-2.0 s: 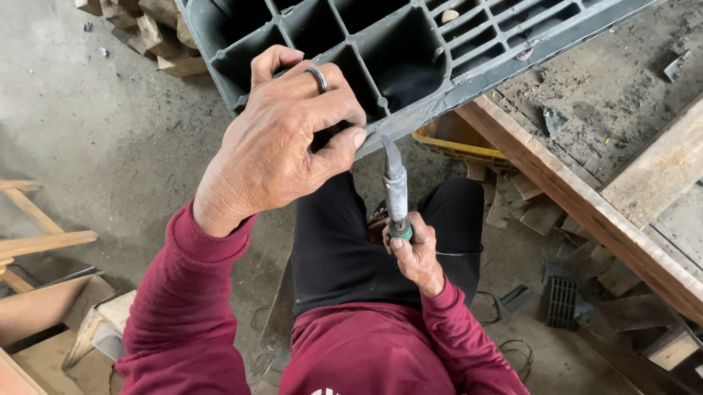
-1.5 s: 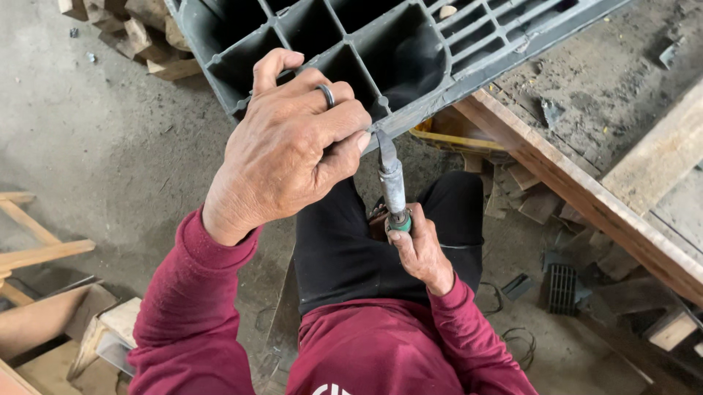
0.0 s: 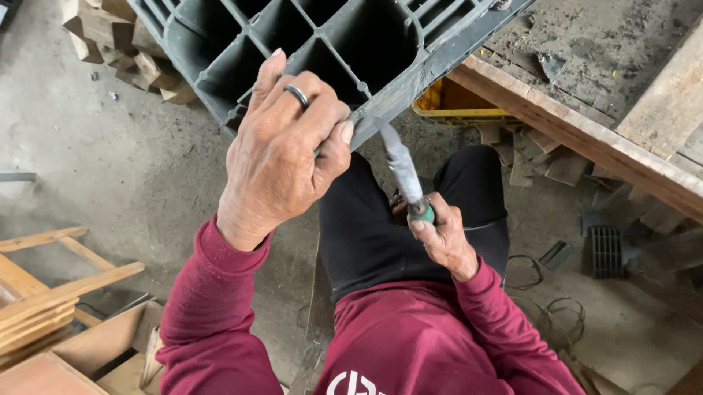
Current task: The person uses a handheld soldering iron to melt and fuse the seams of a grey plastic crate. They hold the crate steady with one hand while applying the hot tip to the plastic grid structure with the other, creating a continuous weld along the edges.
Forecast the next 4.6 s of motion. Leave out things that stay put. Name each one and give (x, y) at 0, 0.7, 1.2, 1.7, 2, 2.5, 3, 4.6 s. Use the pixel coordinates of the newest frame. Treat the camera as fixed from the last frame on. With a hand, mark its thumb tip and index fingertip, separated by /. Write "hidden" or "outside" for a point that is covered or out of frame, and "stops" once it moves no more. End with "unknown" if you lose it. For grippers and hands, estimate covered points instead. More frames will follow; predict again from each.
soldering iron with green handle: (411, 191) (403, 191) (399, 191) (397, 191) (396, 191) (421, 196) (411, 192) (449, 185)
left hand: (345, 124)/(342, 118) (347, 127)/(344, 130) (346, 129)/(344, 130) (346, 132)/(346, 135) (347, 136)/(346, 137) (346, 131)/(338, 118) (361, 139)/(360, 126) (303, 92)/(289, 44)
right hand: (413, 219)/(413, 212) (406, 221)/(404, 209) (402, 224)/(405, 207) (402, 223)/(406, 207) (402, 223)/(406, 205) (422, 223)/(424, 219) (418, 220)/(415, 216) (451, 217)/(452, 210)

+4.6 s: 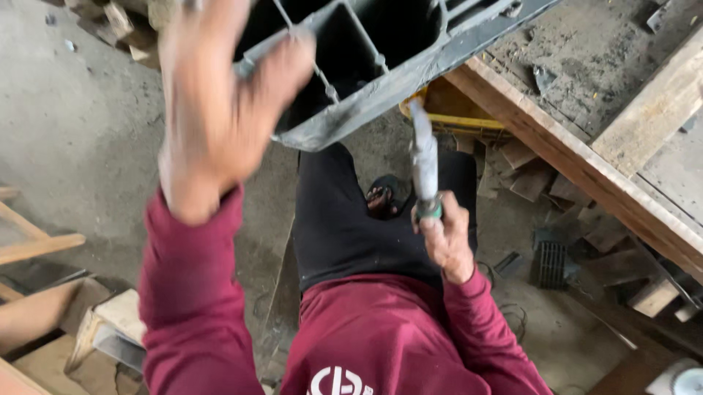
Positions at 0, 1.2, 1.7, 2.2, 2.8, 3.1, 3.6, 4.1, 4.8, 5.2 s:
soldering iron with green handle: (426, 182) (422, 167) (428, 192) (433, 194) (426, 195) (423, 194) (413, 191) (409, 187) (405, 189) (404, 190)
right hand: (423, 214)/(425, 208) (421, 199)/(436, 185) (404, 255)/(428, 217) (442, 242)/(424, 214) (443, 230)/(410, 216) (438, 227)/(409, 209) (424, 222)/(400, 206) (421, 214)/(398, 205) (412, 220)/(389, 211) (412, 222)/(391, 207)

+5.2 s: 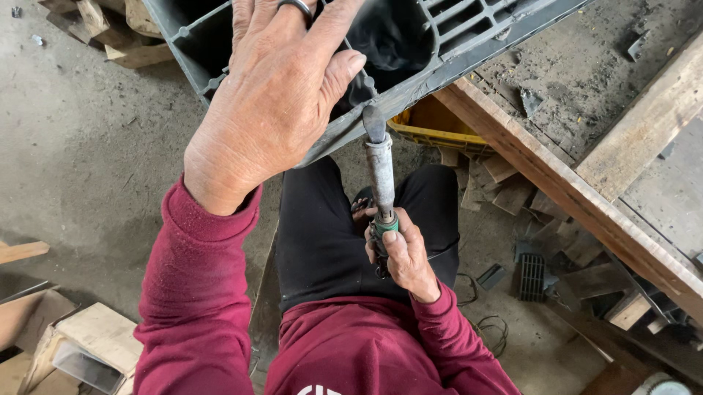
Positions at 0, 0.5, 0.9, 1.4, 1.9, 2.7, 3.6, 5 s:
soldering iron with green handle: (383, 196) (378, 198) (377, 198) (380, 197) (422, 196) (417, 202) (401, 206) (403, 205)
left hand: (361, 54)/outside (363, 63)/outside (365, 67)/outside (353, 65)/outside (345, 55)/outside (330, 58)/outside (359, 83)/(373, 9) (347, 49)/(340, 37)
right hand: (390, 229)/(370, 213) (392, 230)/(364, 221) (389, 230)/(365, 216) (388, 231)/(367, 218) (422, 241)/(433, 198) (415, 256)/(417, 210) (420, 234)/(389, 219) (423, 237)/(391, 224)

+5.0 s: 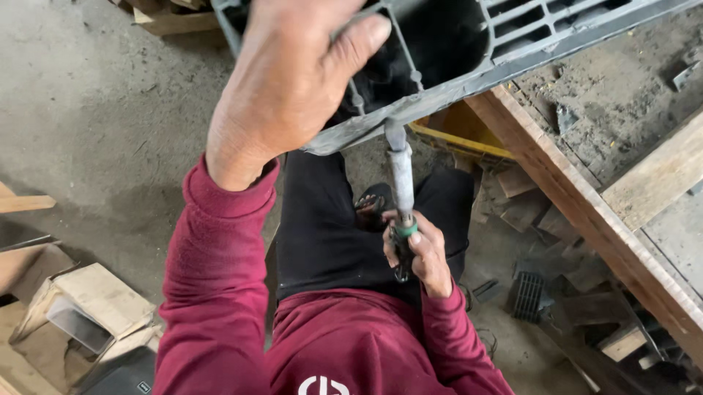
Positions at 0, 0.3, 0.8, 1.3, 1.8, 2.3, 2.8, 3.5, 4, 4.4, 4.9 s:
soldering iron with green handle: (404, 201) (396, 206) (382, 194) (374, 188) (370, 182) (429, 188) (469, 201) (480, 203) (491, 203) (478, 207) (476, 198)
left hand: (369, 25)/(364, 13) (297, 71)/(310, 73) (325, 109)/(323, 107) (323, 107)/(319, 109) (312, 100)/(308, 101) (412, 129)/(416, 69) unknown
right hand: (417, 234)/(389, 217) (405, 236)/(384, 216) (386, 231)/(366, 210) (381, 220)/(360, 204) (379, 215)/(360, 195) (426, 228)/(415, 204) (456, 246)/(492, 216) (478, 238)/(512, 206) (485, 240)/(524, 210) (472, 247)/(507, 211) (470, 234)/(508, 203)

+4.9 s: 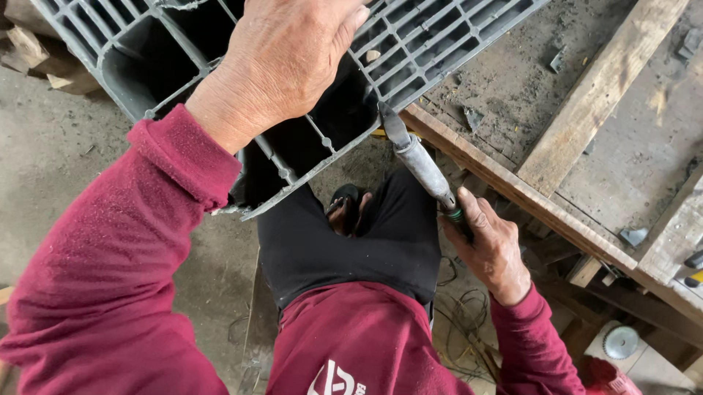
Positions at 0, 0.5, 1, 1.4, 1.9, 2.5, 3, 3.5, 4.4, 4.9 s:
soldering iron with green handle: (438, 188) (430, 200) (447, 204) (492, 178) (497, 76) outside outside outside outside outside
left hand: (353, 23)/(356, 12) (326, 26)/(321, 20) outside outside outside outside outside outside outside outside
right hand: (445, 220)/(465, 185) (442, 248)/(449, 199) (519, 268)/(467, 262) (527, 274)/(520, 208) (557, 161)/(553, 92) outside unknown

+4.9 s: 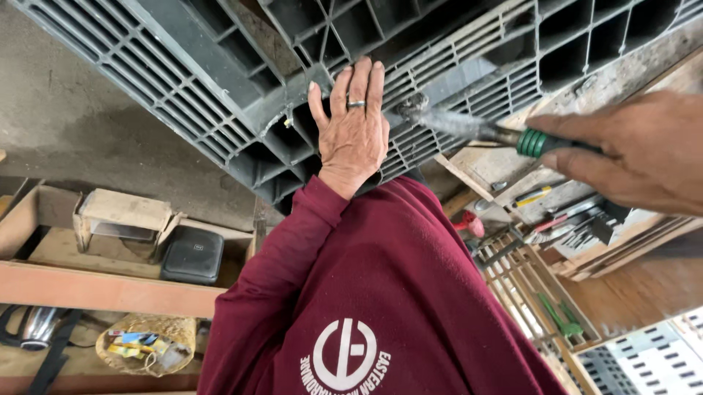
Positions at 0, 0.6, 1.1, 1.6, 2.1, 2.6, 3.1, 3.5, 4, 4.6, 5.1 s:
soldering iron with green handle: (502, 135) (503, 135) (519, 127) (519, 126) (512, 126) (514, 124) (518, 121) (519, 126) (487, 183) (493, 185) (468, 131)
left hand: (381, 117)/(377, 65) (383, 114)/(379, 64) (383, 111)/(383, 60) (382, 111)/(382, 61) (383, 109)/(384, 60) (381, 104)/(385, 58) (382, 101)/(388, 57) (381, 102)/(387, 57) (374, 105)/(382, 60) (379, 108)/(384, 62) (453, 216)/(442, 172)
right hand: (554, 164)/(544, 132) (550, 157)/(547, 122) (571, 147)/(565, 111) (570, 148)/(561, 108) (562, 152)/(564, 113) (566, 148)/(570, 109) (568, 143)/(573, 108) (572, 154)/(567, 120) (519, 231)/(510, 179) (523, 229)/(515, 179) (487, 190)/(499, 145)

